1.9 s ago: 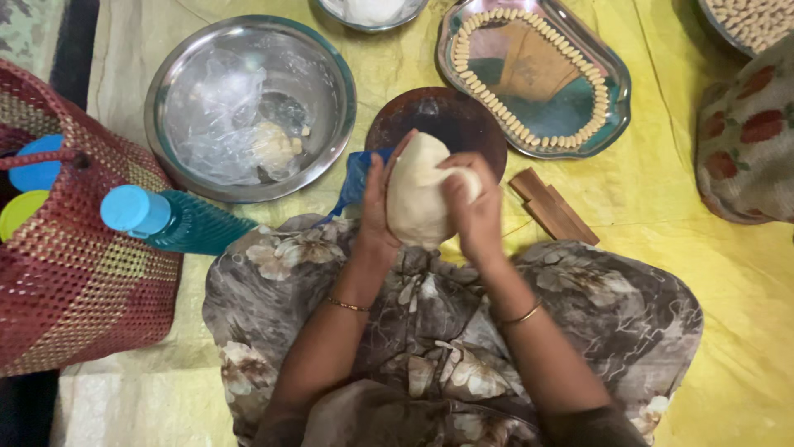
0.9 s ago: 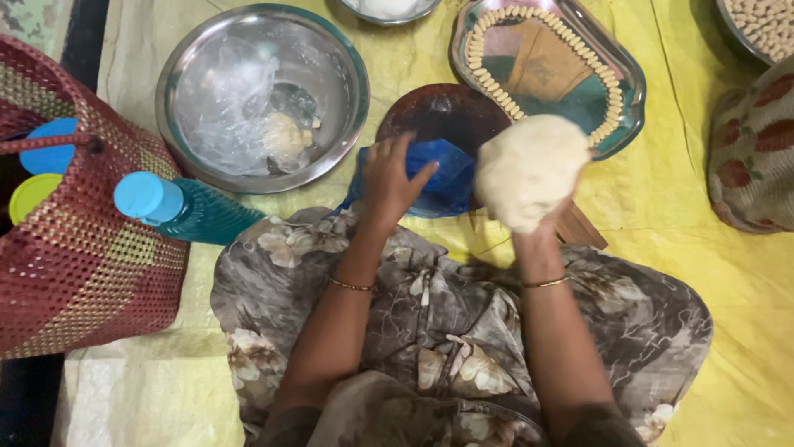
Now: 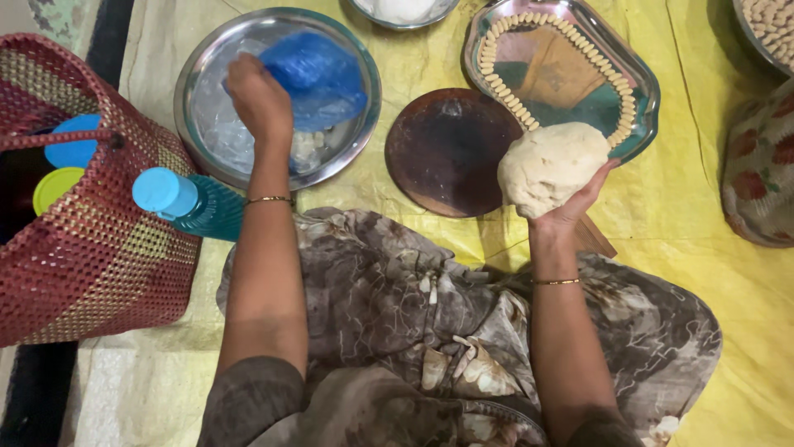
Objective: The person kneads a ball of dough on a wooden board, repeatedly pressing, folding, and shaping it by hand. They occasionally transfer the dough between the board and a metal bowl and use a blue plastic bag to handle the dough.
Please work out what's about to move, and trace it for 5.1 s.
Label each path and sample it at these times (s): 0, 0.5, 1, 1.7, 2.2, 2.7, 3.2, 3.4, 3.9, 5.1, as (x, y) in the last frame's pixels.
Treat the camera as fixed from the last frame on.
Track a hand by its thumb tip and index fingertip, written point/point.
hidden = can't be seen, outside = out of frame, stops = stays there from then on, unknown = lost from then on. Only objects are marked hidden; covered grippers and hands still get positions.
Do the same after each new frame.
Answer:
ball of pale dough: (552, 168) (511, 152) (453, 156) (453, 174) (453, 174) (453, 174) (453, 174) (453, 174) (453, 174) (453, 149)
blue plastic bag: (313, 78) (301, 97) stops
round dark wooden board: (452, 151) (444, 155) (451, 154) (456, 158) (445, 166) stops
left hand: (268, 73)/(261, 66) (406, 171)/(398, 157) (396, 171)/(390, 157) (399, 184)/(396, 163) (382, 186)/(372, 175) (272, 219)/(290, 214) (265, 268)/(276, 259) (225, 294)/(235, 285) (208, 323)/(207, 319) (444, 153)/(446, 126)
right hand: (619, 165)/(581, 129) (533, 126)/(543, 114) (460, 161)/(462, 143) (518, 172)/(526, 155) (512, 173)/(531, 156) (526, 182)/(527, 177) (435, 270)/(437, 262) (440, 275)/(435, 266) (505, 130)/(505, 131) (465, 156)/(461, 116)

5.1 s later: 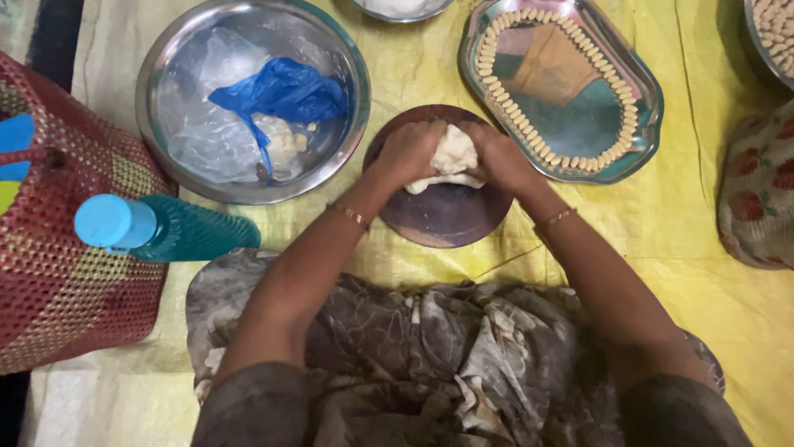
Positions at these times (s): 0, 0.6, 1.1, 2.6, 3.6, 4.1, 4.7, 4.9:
ball of pale dough: (449, 159) (449, 166) (447, 154) (448, 159) (446, 165) (443, 151) (447, 200) (445, 191)
left hand: (440, 163)/(443, 133) (447, 140)/(440, 122) (447, 107)/(439, 123) (445, 177)/(436, 142) (439, 201)/(438, 130) (441, 172)/(435, 129) (441, 243)/(454, 202) (442, 237)/(445, 168)
right hand: (462, 167)/(460, 123) (461, 151)/(469, 120) (453, 108)/(449, 116) (452, 160)/(456, 130) (445, 194)/(448, 131) (448, 162)/(444, 122) (464, 243)/(466, 205) (444, 216)/(455, 174)

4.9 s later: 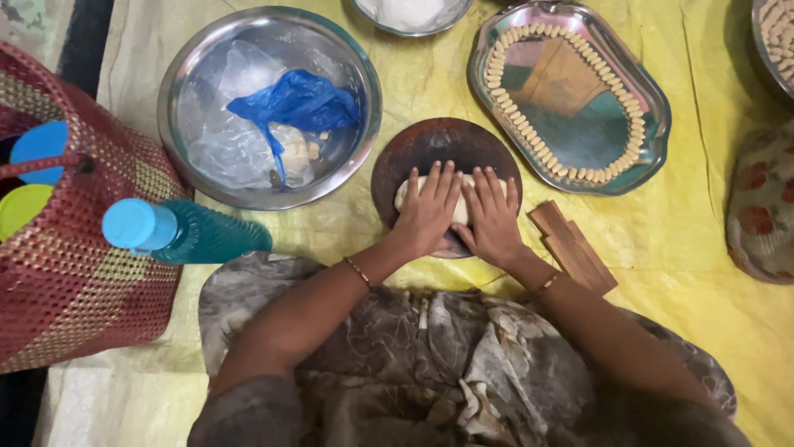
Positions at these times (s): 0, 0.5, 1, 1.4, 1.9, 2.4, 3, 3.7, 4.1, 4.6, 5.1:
ball of pale dough: (455, 197) (450, 163) (453, 215) (453, 208) (451, 172) (452, 184) (450, 196) (457, 183) (454, 173) (459, 174) (464, 179)
left hand: (452, 243)/(455, 175) (469, 176)/(448, 141) (449, 288)/(461, 226) (444, 235)/(445, 181) (439, 184)/(440, 153) (413, 159)/(400, 135) (458, 230)/(448, 169) (458, 194)/(446, 157) (450, 199)/(441, 132) (476, 154)/(463, 126) (474, 151)/(460, 145)
right hand: (454, 222)/(465, 181) (457, 129)/(461, 136) (473, 268)/(471, 232) (454, 236)/(459, 181) (457, 188)/(456, 146) (507, 156)/(512, 136) (434, 223)/(449, 173) (446, 170)/(461, 144) (467, 208)/(479, 158) (468, 157)/(469, 142) (470, 151)/(470, 135)

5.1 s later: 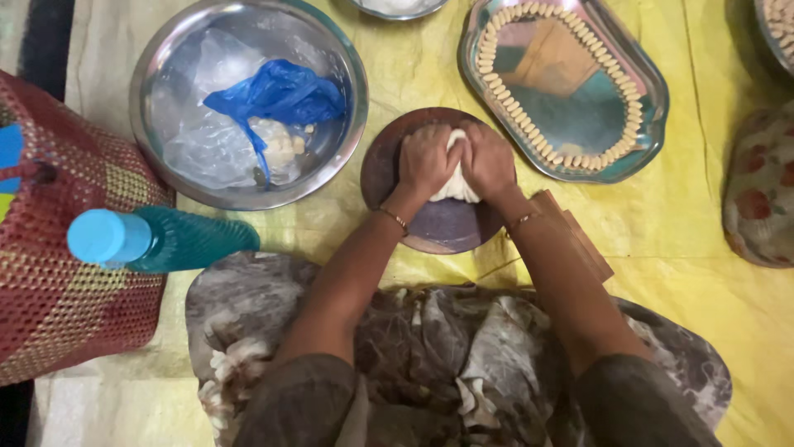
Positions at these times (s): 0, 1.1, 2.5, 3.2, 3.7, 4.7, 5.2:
ball of pale dough: (455, 170) (453, 199) (453, 162) (448, 184) (449, 193) (438, 165) (445, 201)
left hand: (465, 140)/(450, 134) (462, 208)/(451, 170) (460, 148)/(452, 134) (459, 206)/(447, 162) (450, 253)/(451, 200) (464, 197)/(442, 132) (453, 254)/(449, 186)
right hand: (461, 141)/(461, 124) (454, 203)/(459, 173) (461, 149)/(462, 131) (459, 203)/(462, 165) (469, 211)/(470, 178) (447, 160)/(457, 120) (452, 224)/(479, 156)

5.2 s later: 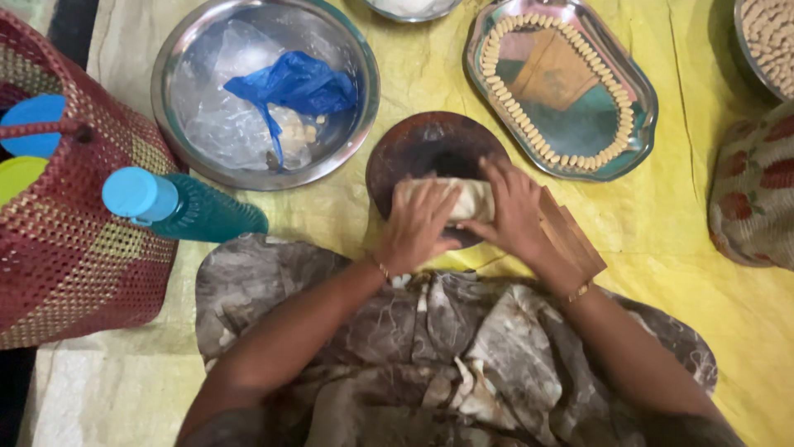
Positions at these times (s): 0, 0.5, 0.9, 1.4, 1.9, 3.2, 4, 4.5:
ball of pale dough: (452, 200) (451, 185) (454, 183) (451, 171) (445, 177) (447, 185) (451, 198) (452, 193)
left hand: (456, 250)/(456, 185) (439, 200)/(436, 170) (450, 185)/(439, 157) (434, 213)/(418, 151) (420, 148)/(425, 134) (443, 208)/(445, 151) (443, 211)/(442, 139) (446, 224)/(447, 161)
right hand: (457, 223)/(485, 159) (456, 202)/(463, 159) (463, 189)/(483, 145) (421, 212)/(443, 160) (454, 172)/(482, 144) (450, 212)/(454, 155) (468, 216)/(464, 205) (458, 219)/(452, 157)

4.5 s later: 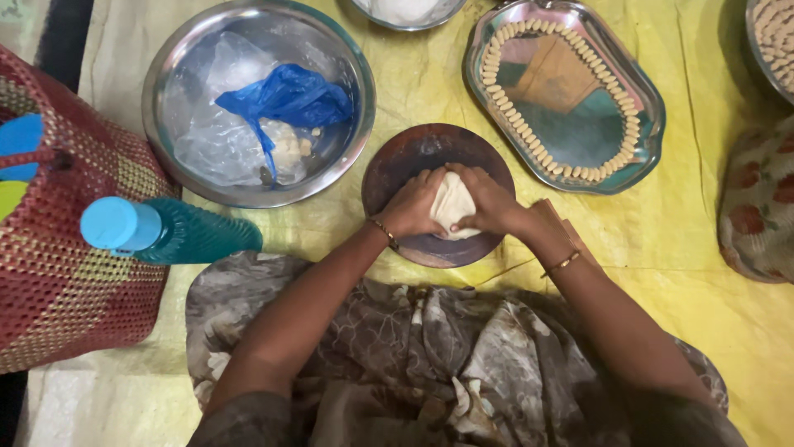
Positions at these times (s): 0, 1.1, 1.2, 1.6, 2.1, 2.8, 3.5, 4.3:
ball of pale dough: (450, 204) (450, 213) (451, 211) (458, 198) (444, 193) stops
left hand: (444, 235)/(445, 170) (440, 248)/(452, 174) (444, 240)/(451, 171) (451, 212)/(446, 166) (437, 165)/(431, 139) (450, 137)/(441, 158) (444, 177)/(442, 179) (452, 157)/(443, 154)
right hand: (457, 230)/(451, 166) (457, 246)/(459, 183) (456, 239)/(455, 180) (465, 202)/(462, 158) (478, 159)/(485, 127) (456, 136)/(464, 163) (472, 179)/(470, 182) (462, 157)/(459, 150)

